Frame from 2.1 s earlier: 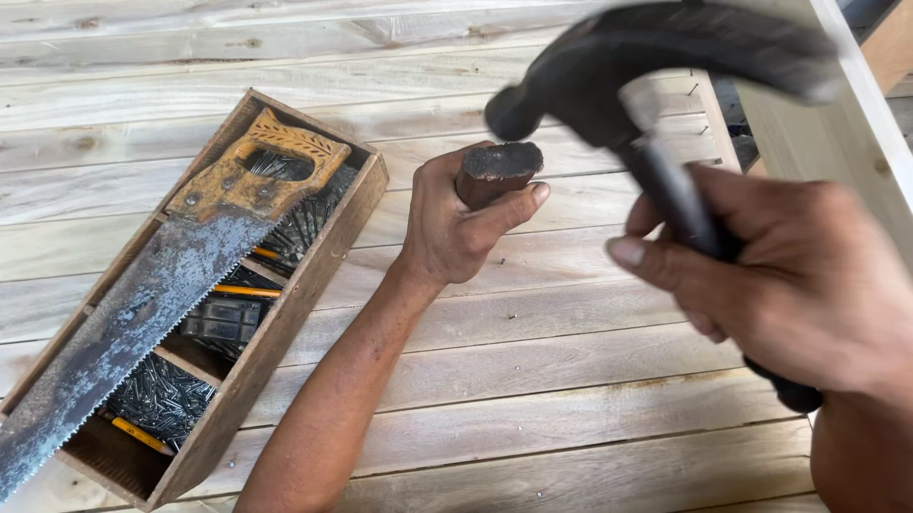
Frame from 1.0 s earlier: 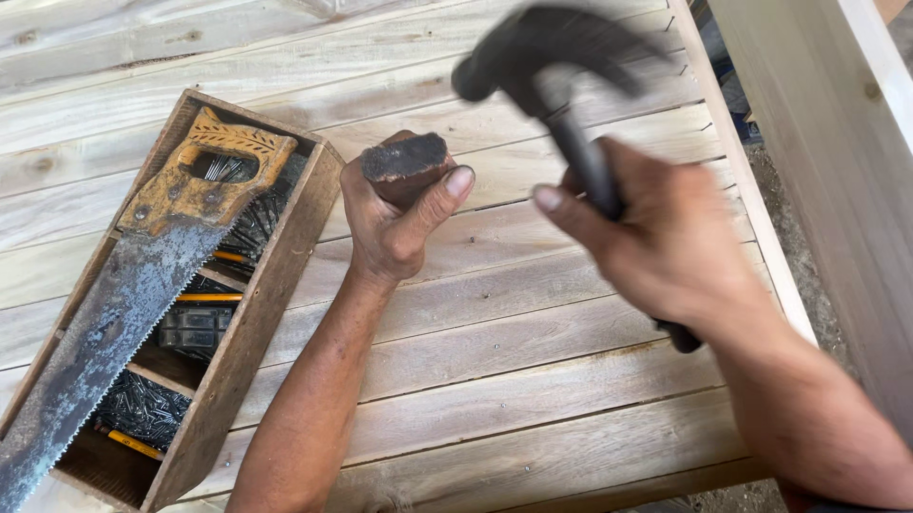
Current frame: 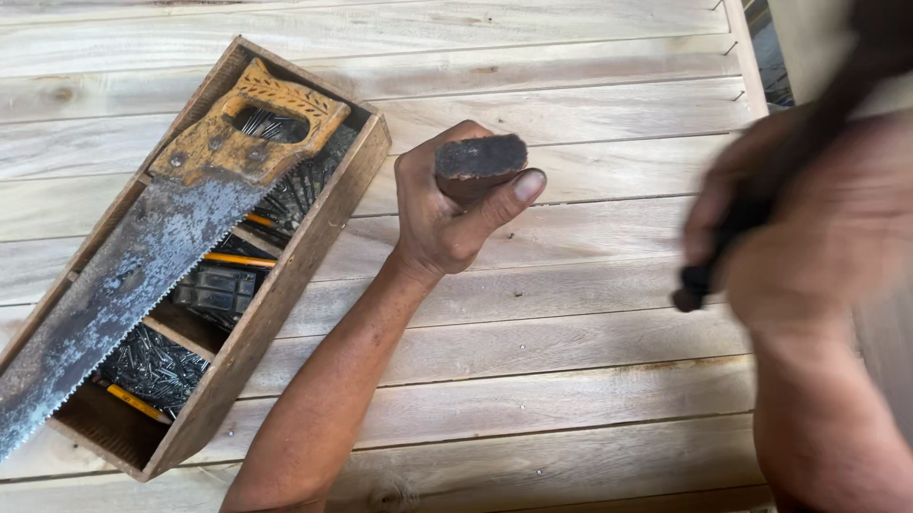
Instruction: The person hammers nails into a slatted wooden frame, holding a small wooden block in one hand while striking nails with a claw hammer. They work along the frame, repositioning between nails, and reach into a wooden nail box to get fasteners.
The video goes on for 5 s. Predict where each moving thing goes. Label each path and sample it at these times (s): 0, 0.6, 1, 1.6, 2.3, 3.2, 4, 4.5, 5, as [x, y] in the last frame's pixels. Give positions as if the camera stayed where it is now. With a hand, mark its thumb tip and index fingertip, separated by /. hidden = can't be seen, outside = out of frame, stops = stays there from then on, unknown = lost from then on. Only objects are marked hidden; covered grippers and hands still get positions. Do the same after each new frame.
black claw hammer: [813, 131] [556, 188] [573, 199] [562, 197] [588, 194] [695, 263] [705, 344] [870, 345] [757, 231]
dark reddish-brown wooden block: [476, 168] [460, 156] [395, 140] [443, 148] [476, 206] [507, 254] [496, 270] [528, 253] [512, 222]
left hand: [534, 180]/[516, 183] [521, 165]/[508, 171] [438, 123]/[447, 130] [505, 156]/[498, 167] [543, 226]/[523, 243] [565, 273]/[540, 260] [567, 295]/[559, 245] [592, 272]/[574, 243] [558, 250]/[542, 216]
right hand: [686, 148]/[648, 202] [577, 201]/[588, 245] [581, 190]/[587, 250] [572, 192]/[582, 249] [606, 214]/[597, 253] [756, 302]/[671, 308] [760, 393]/[683, 371] [825, 366]/[699, 369] [836, 297]/[723, 314]

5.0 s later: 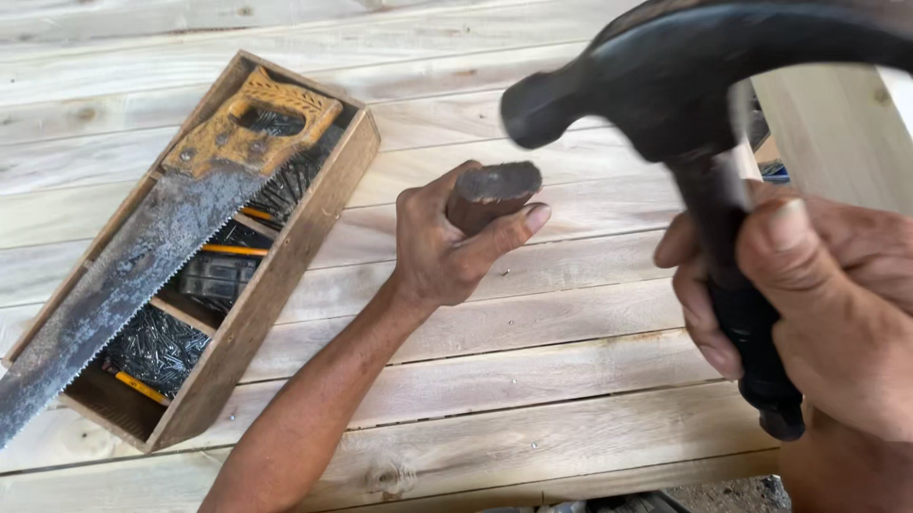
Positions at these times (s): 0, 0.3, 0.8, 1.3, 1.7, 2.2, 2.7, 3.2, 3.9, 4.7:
black claw hammer: [706, 178] [591, 198] [625, 186] [561, 228] [552, 234] [564, 241] [563, 248] [567, 248] [782, 230] [826, 329]
dark reddish-brown wooden block: [491, 195] [452, 189] [465, 198] [468, 196] [467, 197] [436, 206] [418, 212] [489, 199] [541, 184] [503, 191]
left hand: [533, 215]/[519, 191] [503, 209]/[490, 212] [512, 217]/[501, 194] [513, 216]/[507, 189] [510, 216]/[505, 188] [488, 220]/[488, 214] [493, 224]/[484, 214] [536, 215]/[526, 200] [570, 220]/[561, 183] [540, 215]/[532, 180]
right hand: [776, 223]/[689, 264] [631, 231]/[617, 272] [607, 210]/[582, 243] [593, 249]/[597, 278] [574, 247]/[590, 275] [577, 254]/[593, 291] [572, 259]/[586, 291] [573, 254]/[585, 296] [762, 227]/[700, 268] [824, 323]/[745, 335]

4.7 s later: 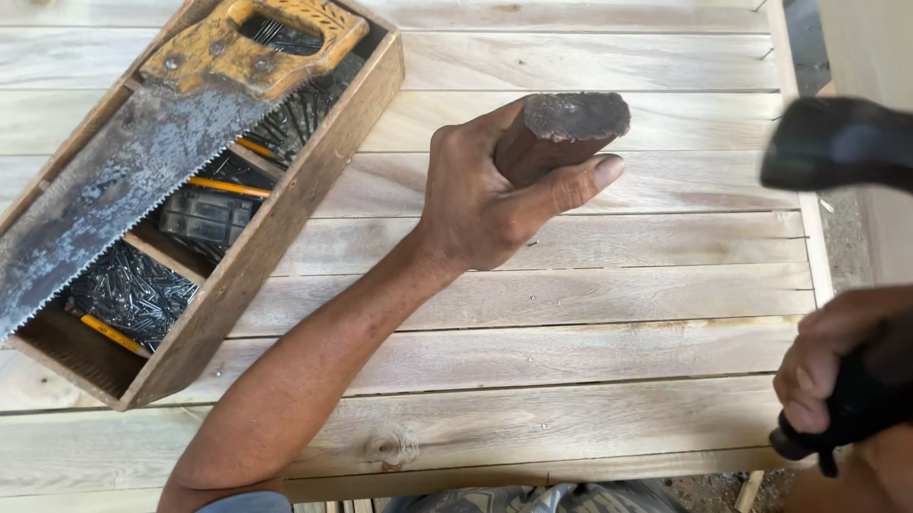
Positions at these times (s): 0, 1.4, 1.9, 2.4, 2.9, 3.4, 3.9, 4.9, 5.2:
black claw hammer: [877, 328] [798, 294] [697, 286] [597, 283] [612, 360] [713, 425] outside outside outside
dark reddish-brown wooden block: [559, 135] [497, 163] [479, 139] [505, 162] [532, 249] [632, 292] [796, 327] [905, 354] [879, 372]
left hand: [605, 169]/[591, 128] [562, 188]/[540, 189] [530, 189]/[527, 136] [555, 211]/[552, 180] [582, 289]/[587, 263] [668, 337]/[681, 309] [840, 395]/[843, 376] [897, 407]/[894, 389] [890, 418]/[884, 397]
right hand: [876, 321]/[782, 325] [735, 314]/[701, 315] [709, 326]/[657, 304] [591, 329]/[623, 309] [640, 375]/[658, 353] [715, 436]/[734, 379] outside outside outside

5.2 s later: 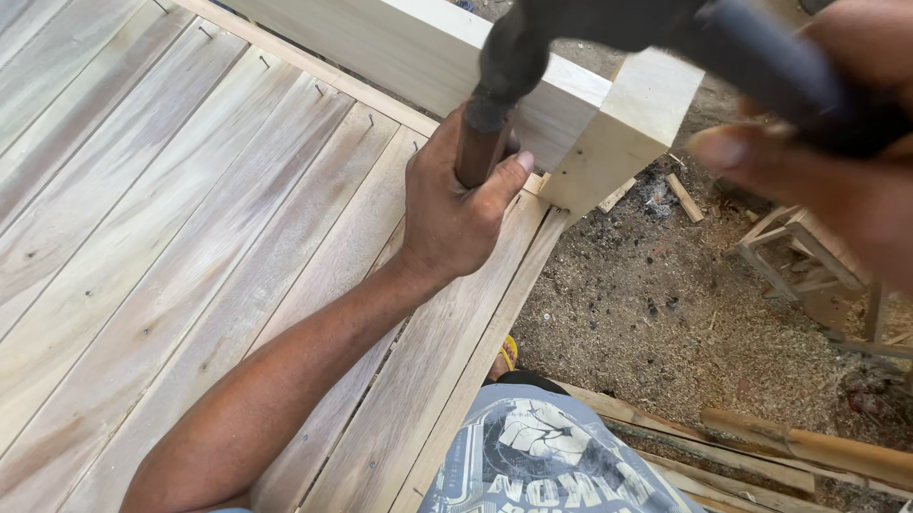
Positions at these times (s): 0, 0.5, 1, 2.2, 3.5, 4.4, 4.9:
black claw hammer: [756, 64] [869, 46] [698, 229] [720, 203] [580, 265] [677, 146] [725, 110]
dark reddish-brown wooden block: [482, 140] [496, 127] [478, 123] [464, 124] [406, 240] [370, 73] [393, 64]
left hand: [523, 158]/[507, 148] [518, 175]/[504, 159] [508, 181]/[501, 155] [499, 181]/[496, 161] [480, 219]/[480, 219] [426, 114]/[426, 102] [440, 110]/[436, 100]
right hand: [706, 138]/[737, 121] [698, 98]/[729, 111] [661, 250]/[682, 262] [675, 229]/[684, 225] [575, 299]/[573, 269] [628, 218]/[633, 191] [652, 213]/[669, 173]

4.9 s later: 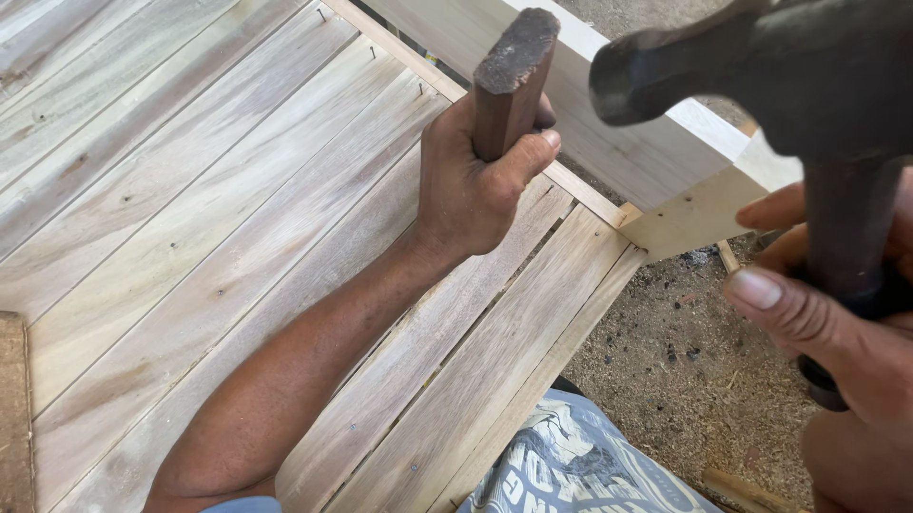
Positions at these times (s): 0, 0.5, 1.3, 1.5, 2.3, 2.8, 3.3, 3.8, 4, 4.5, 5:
black claw hammer: [849, 192] [842, 152] [771, 96] [891, 313] [679, 224] [673, 229] [814, 193] [733, 185] [612, 236] [615, 265] [607, 279]
dark reddish-brown wooden block: [511, 86] [539, 134] [517, 115] [529, 100] [509, 97] [508, 98] [504, 100] [504, 102] [506, 102] [481, 142] [434, 269]
left hand: [549, 140]/[544, 128] [561, 165]/[563, 131] [552, 160]/[546, 137] [550, 161]/[546, 144] [541, 158]/[543, 138] [538, 159]/[536, 139] [535, 159]/[535, 141] [534, 165]/[536, 145] [530, 162]/[536, 141] [516, 169]/[524, 150] [503, 236]/[488, 235]
right hand: [742, 283]/[764, 243] [757, 247]/[790, 205] [712, 169]/[753, 131] [716, 152]/[753, 111] [671, 277]/[701, 284] [636, 262]/[662, 265] [712, 254]/[733, 265] [674, 250]/[690, 263] [627, 277]/[635, 285] [601, 286]/[615, 286] [605, 315]/[612, 281]

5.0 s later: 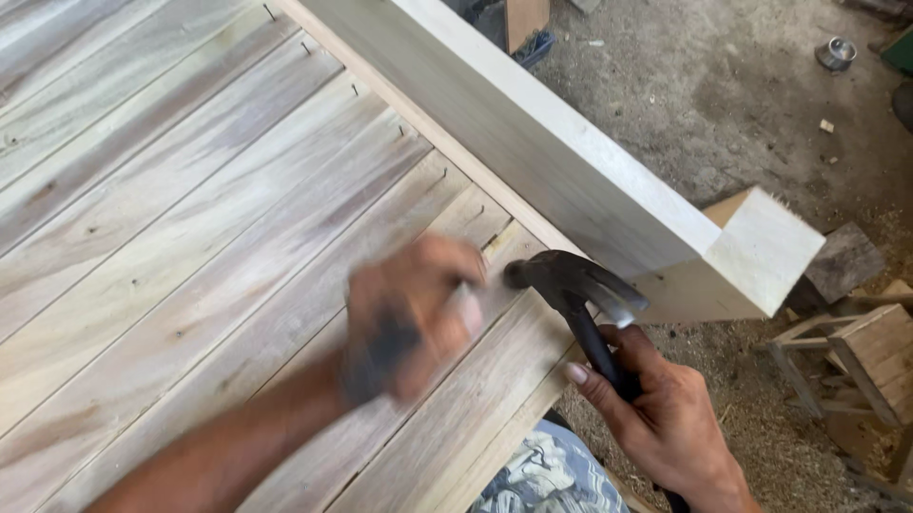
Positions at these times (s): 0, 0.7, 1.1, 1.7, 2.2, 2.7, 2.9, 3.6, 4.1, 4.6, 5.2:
black claw hammer: [588, 335] [548, 226] [783, 274] [822, 202] [661, 210] [543, 237] [543, 242] [544, 245] [542, 237] [697, 230] [621, 229]
dark reddish-brown wooden block: [392, 339] [380, 339] [407, 388] [398, 327] [384, 324] [376, 331] [372, 332] [291, 190] [365, 144] [419, 146] [418, 169]
left hand: [469, 307]/[452, 306] [447, 320]/[456, 284] [462, 352]/[475, 314] [451, 322]/[460, 286] [443, 319]/[456, 280] [441, 322]/[455, 278] [442, 320]/[455, 276] [358, 200]/[349, 165] [412, 191]/[423, 172] [437, 197]/[446, 176] [437, 207]/[448, 186]
right hand: [582, 374]/[593, 336] [564, 269]/[563, 263] [728, 270]/[699, 236] [781, 246]/[729, 210] [642, 261]/[615, 238] [571, 250]/[579, 265] [560, 270]/[570, 285] [533, 293]/[562, 288] [529, 290]/[559, 284] [550, 241]/[582, 222] [562, 279]/[589, 265]

